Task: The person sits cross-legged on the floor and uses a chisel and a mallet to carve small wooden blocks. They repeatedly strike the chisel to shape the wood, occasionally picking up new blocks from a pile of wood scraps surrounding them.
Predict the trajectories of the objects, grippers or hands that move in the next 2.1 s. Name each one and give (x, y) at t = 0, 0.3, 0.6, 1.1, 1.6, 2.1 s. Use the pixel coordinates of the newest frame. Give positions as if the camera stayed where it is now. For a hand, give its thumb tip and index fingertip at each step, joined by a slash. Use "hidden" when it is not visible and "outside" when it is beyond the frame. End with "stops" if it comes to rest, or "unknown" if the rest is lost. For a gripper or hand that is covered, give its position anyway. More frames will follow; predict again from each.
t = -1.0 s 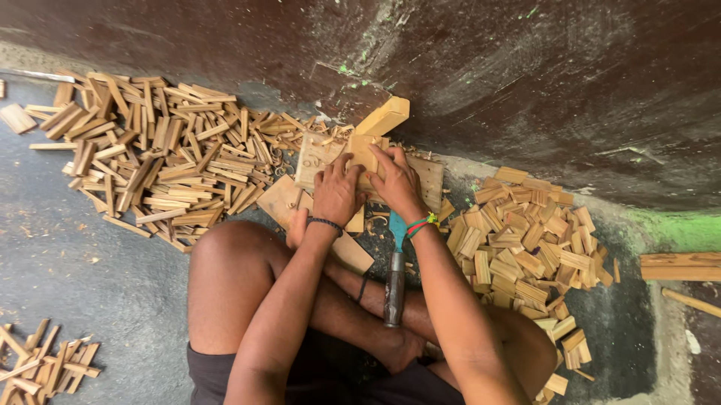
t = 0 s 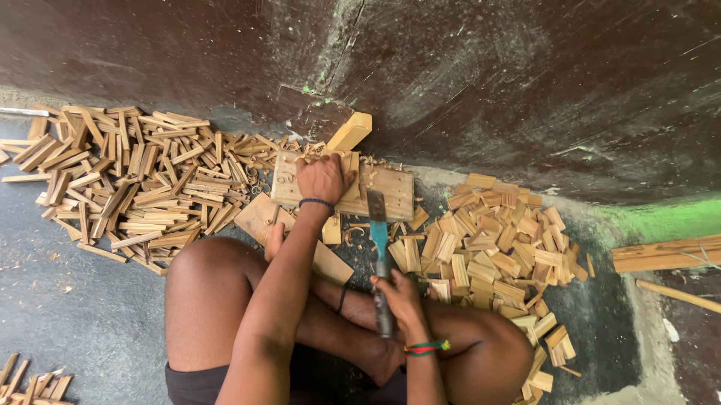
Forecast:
chisel with teal blade and dark handle: (381, 263) (382, 257) (380, 252) (370, 263) (380, 253) (355, 241)
left hand: (355, 171)/(333, 165) (350, 162)/(335, 171) (349, 164)/(333, 172) (353, 164)/(331, 168) (391, 224)/(376, 206) (391, 216)/(381, 217)
right hand: (374, 275)/(380, 272) (389, 270)/(384, 267) (403, 269)/(381, 262) (367, 287)/(377, 268) (371, 283)/(388, 255) (357, 268)/(367, 245)

